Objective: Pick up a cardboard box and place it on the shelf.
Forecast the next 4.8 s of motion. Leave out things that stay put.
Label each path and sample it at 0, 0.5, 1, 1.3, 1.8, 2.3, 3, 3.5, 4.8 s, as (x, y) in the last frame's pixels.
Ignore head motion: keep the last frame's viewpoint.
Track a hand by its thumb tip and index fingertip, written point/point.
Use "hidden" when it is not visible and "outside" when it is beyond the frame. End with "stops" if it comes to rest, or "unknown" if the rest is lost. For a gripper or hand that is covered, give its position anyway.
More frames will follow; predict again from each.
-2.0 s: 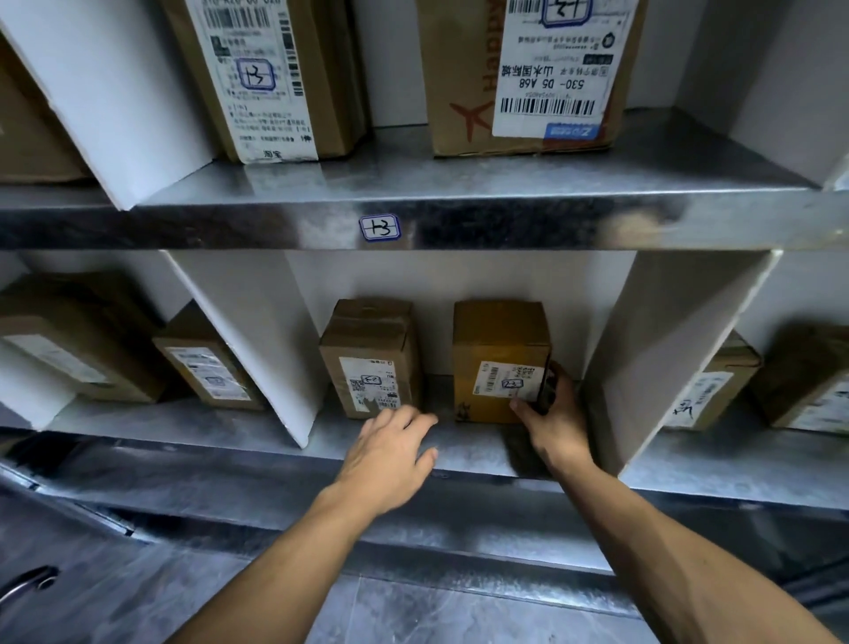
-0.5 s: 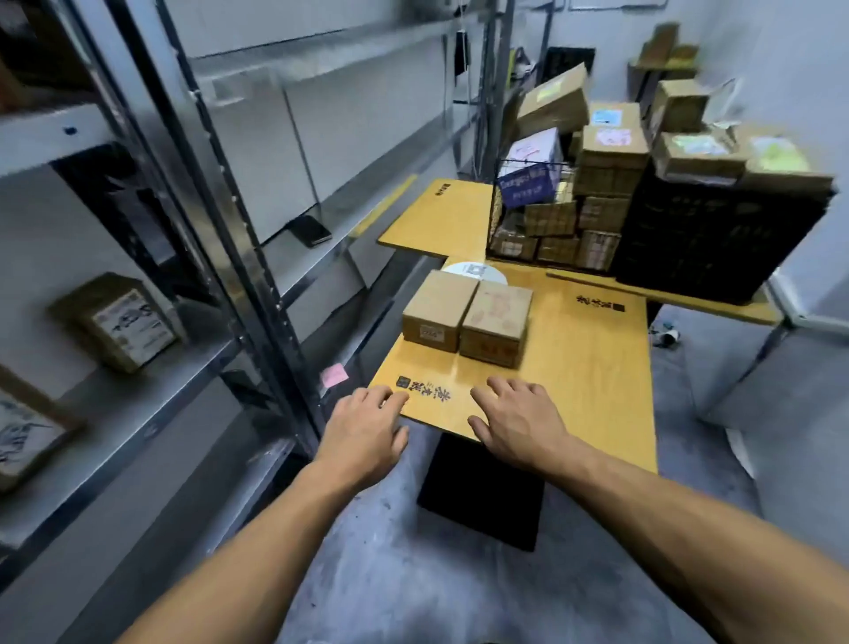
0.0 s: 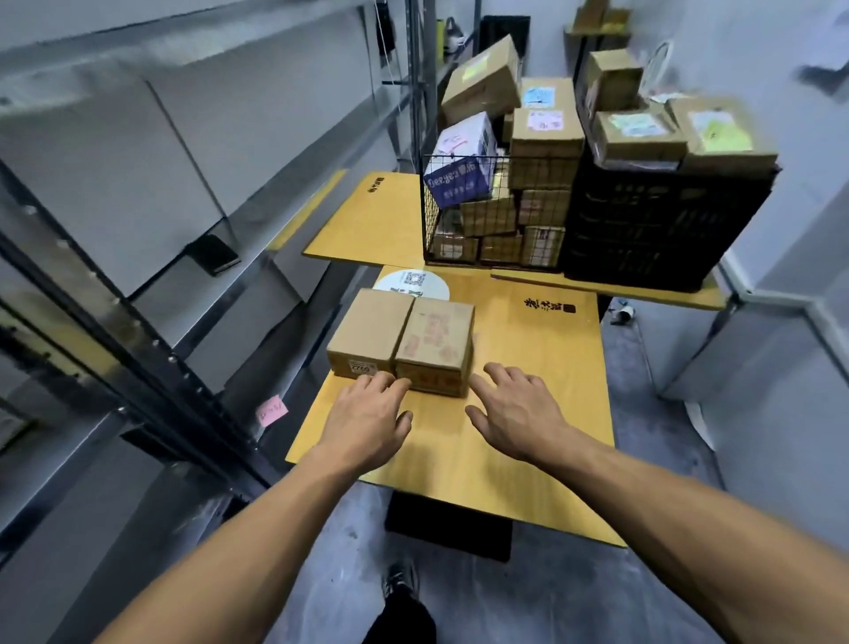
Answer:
cardboard box with red print and split white label: (435, 344) (435, 344) (449, 336) (482, 319) (504, 317) (507, 321) (505, 327) (451, 324) hidden
left hand: (411, 410)/(407, 377) (421, 340)/(417, 331) (436, 343)/(430, 321) (460, 319)/(452, 293) (485, 315)/(468, 300) (494, 327)/(483, 300) (494, 339)/(476, 315) (433, 349)/(415, 323) unknown
right hand: (466, 405)/(472, 379) (459, 346)/(467, 326) (457, 351)/(466, 331) (490, 334)/(502, 314) (526, 333)/(529, 309) (520, 333)/(534, 311) (521, 345)/(537, 312) (469, 348)/(479, 309) unknown

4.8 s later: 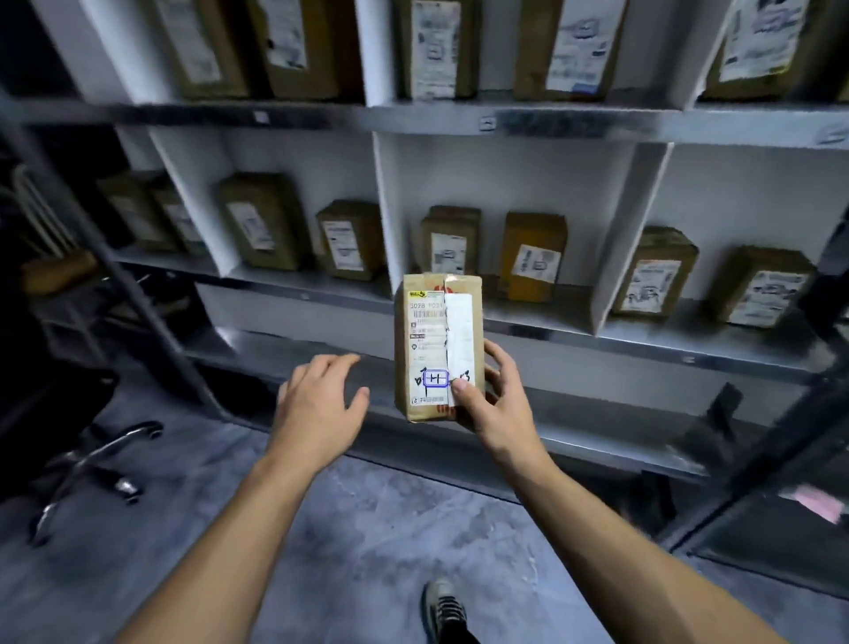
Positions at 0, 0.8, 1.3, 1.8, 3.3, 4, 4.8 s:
cardboard box with red print and split white label: (440, 347) (67, 123) outside outside outside hidden hidden
left hand: (363, 387)/(353, 354) (33, 202)/(13, 177) outside outside (33, 130)/(43, 110) (231, 295)/(261, 281) (537, 415)/(582, 410)
right hand: (456, 379)/(480, 338) (102, 160)/(110, 120) outside (11, 44)/(24, 14) (52, 104)/(64, 84) (235, 324)/(259, 334) (540, 488)/(582, 526)

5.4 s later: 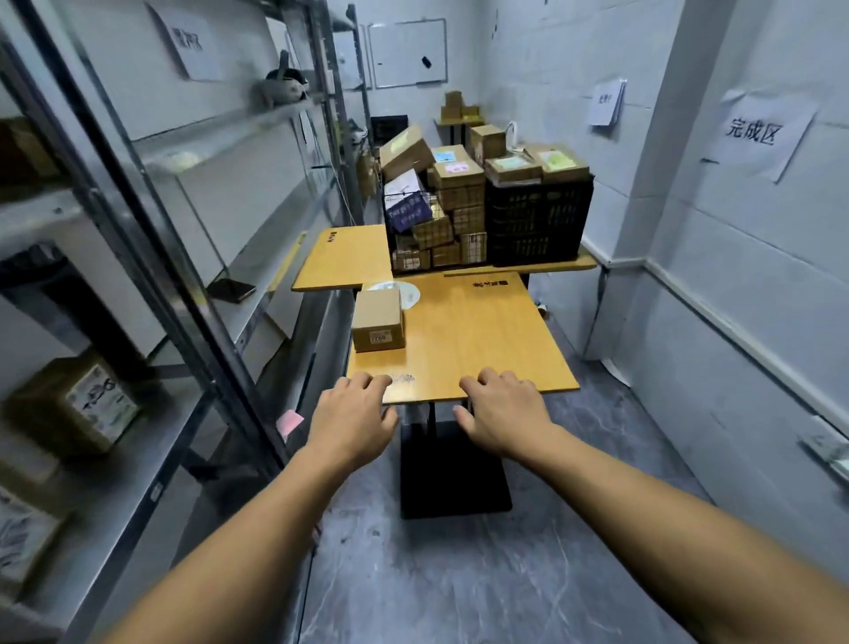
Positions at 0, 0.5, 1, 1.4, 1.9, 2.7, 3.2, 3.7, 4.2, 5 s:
plain cardboard box with blue-topped label: (378, 320) (378, 320) (378, 320) (379, 320) (411, 289) (432, 292) (418, 308) (378, 352) (294, 508) hidden
left hand: (394, 399)/(390, 373) (393, 334)/(388, 321) (365, 309)/(362, 304) (368, 323)/(363, 312) (398, 286)/(387, 277) (420, 291)/(415, 281) (412, 312)/(400, 300) (386, 354)/(368, 343) (306, 548)/(274, 549) unknown
right hand: (457, 405)/(468, 385) (441, 333)/(448, 325) (395, 303)/(402, 302) (389, 313)/(394, 306) (424, 281)/(430, 276) (447, 282)/(447, 277) (446, 296)/(439, 278) (401, 338)/(395, 323) (328, 485)/(303, 456) unknown

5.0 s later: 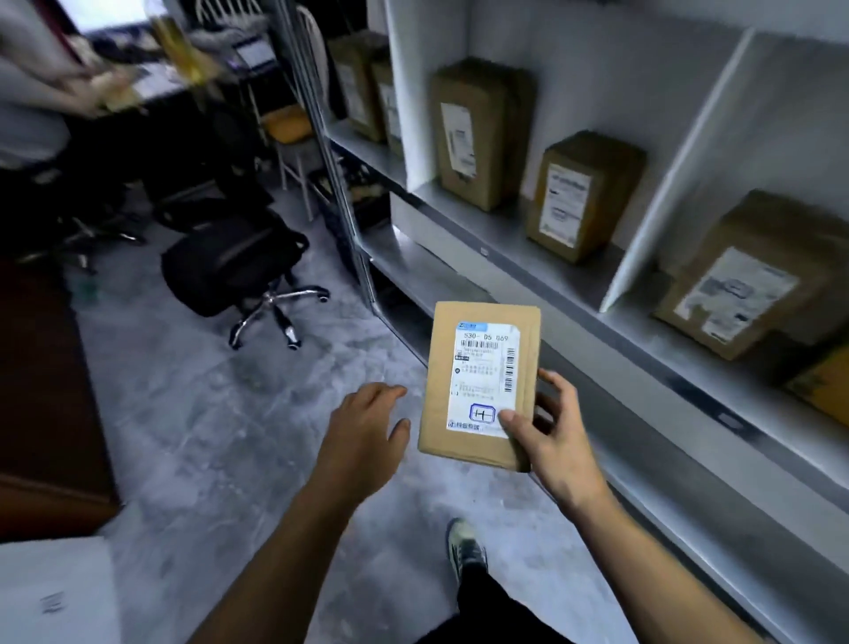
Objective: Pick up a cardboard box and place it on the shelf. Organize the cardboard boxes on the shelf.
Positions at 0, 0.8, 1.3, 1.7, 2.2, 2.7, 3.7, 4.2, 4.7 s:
plain cardboard box with blue-topped label: (480, 385) (308, 51) outside outside outside outside outside outside outside
left hand: (403, 420)/(398, 395) (256, 131)/(249, 107) outside outside outside outside outside outside outside
right hand: (503, 410)/(536, 370) (323, 76)/(350, 21) outside outside outside outside outside outside outside

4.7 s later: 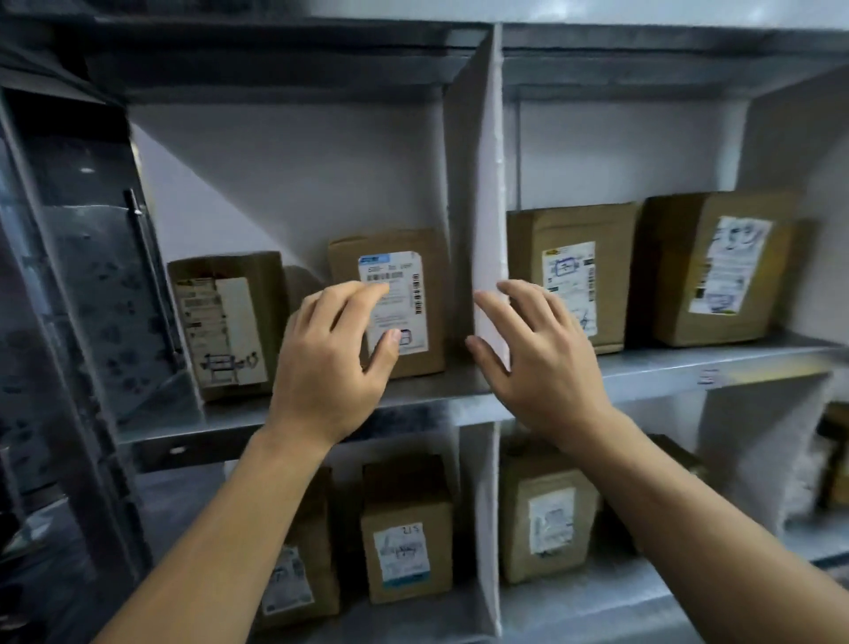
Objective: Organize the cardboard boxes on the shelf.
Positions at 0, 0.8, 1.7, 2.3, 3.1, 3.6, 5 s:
cardboard box marked 7786: (570, 279) (570, 283) (551, 290) (540, 288) stops
cardboard box with yellow tape and scribbled label: (716, 267) (716, 267) (716, 267) (716, 267) (722, 272) (753, 267) (753, 267)
left hand: (392, 329)/(378, 286) (585, 252)/(569, 205) (558, 246)/(546, 202) (723, 218)/(718, 171) (742, 228)/(732, 184) (749, 244)/(736, 207) outside
right hand: (476, 335)/(484, 296) (632, 249)/(640, 206) (605, 240)/(610, 198) (765, 212)/(774, 178) (782, 224)/(798, 185) (814, 252)/(812, 222) outside

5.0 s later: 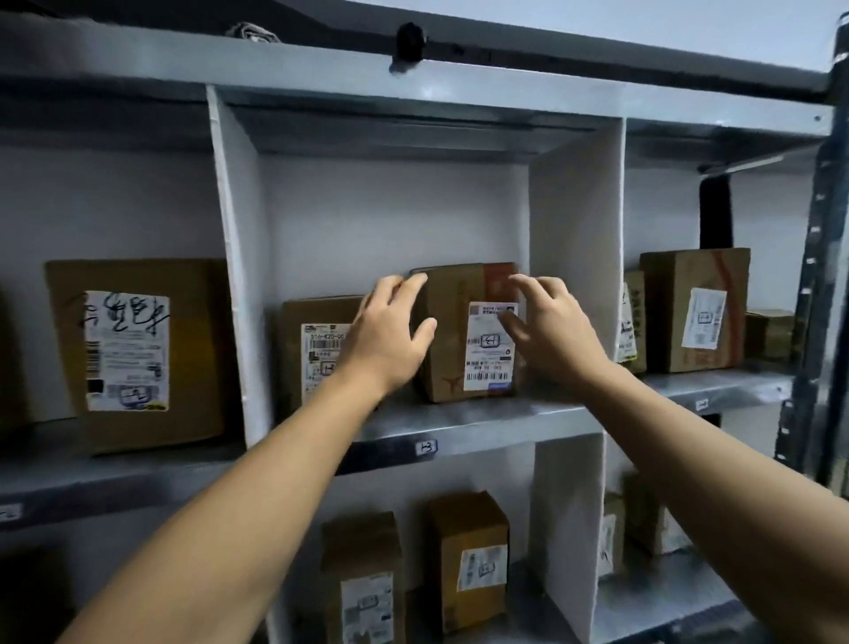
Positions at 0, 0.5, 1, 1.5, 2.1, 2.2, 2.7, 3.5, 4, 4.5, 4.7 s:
cardboard box with red Happy Shopping print: (467, 332) (477, 332) (510, 331) stops
small cardboard box with long white label: (322, 352) (322, 352) (322, 352) (322, 352) (339, 356) (342, 358) (332, 357) (332, 357) (332, 357) hidden hidden
left hand: (430, 318)/(419, 273) (452, 298)/(442, 260) (486, 298)/(470, 258) (339, 301)/(320, 273) (328, 322)/(319, 294) (332, 322)/(324, 295) (336, 326)/(320, 285) (562, 391)/(549, 351) (735, 326)/(718, 290) (713, 269)/(699, 235) (701, 278)/(688, 243)
right hand: (501, 315)/(510, 278) (502, 294)/(506, 259) (534, 290)/(543, 256) (408, 304)/(409, 270) (375, 316)/(372, 295) (380, 318)/(378, 295) (391, 347)/(390, 316) (637, 394)/(637, 365) (757, 328)/(761, 300) (747, 267)/(752, 238) (736, 271)/(738, 245)

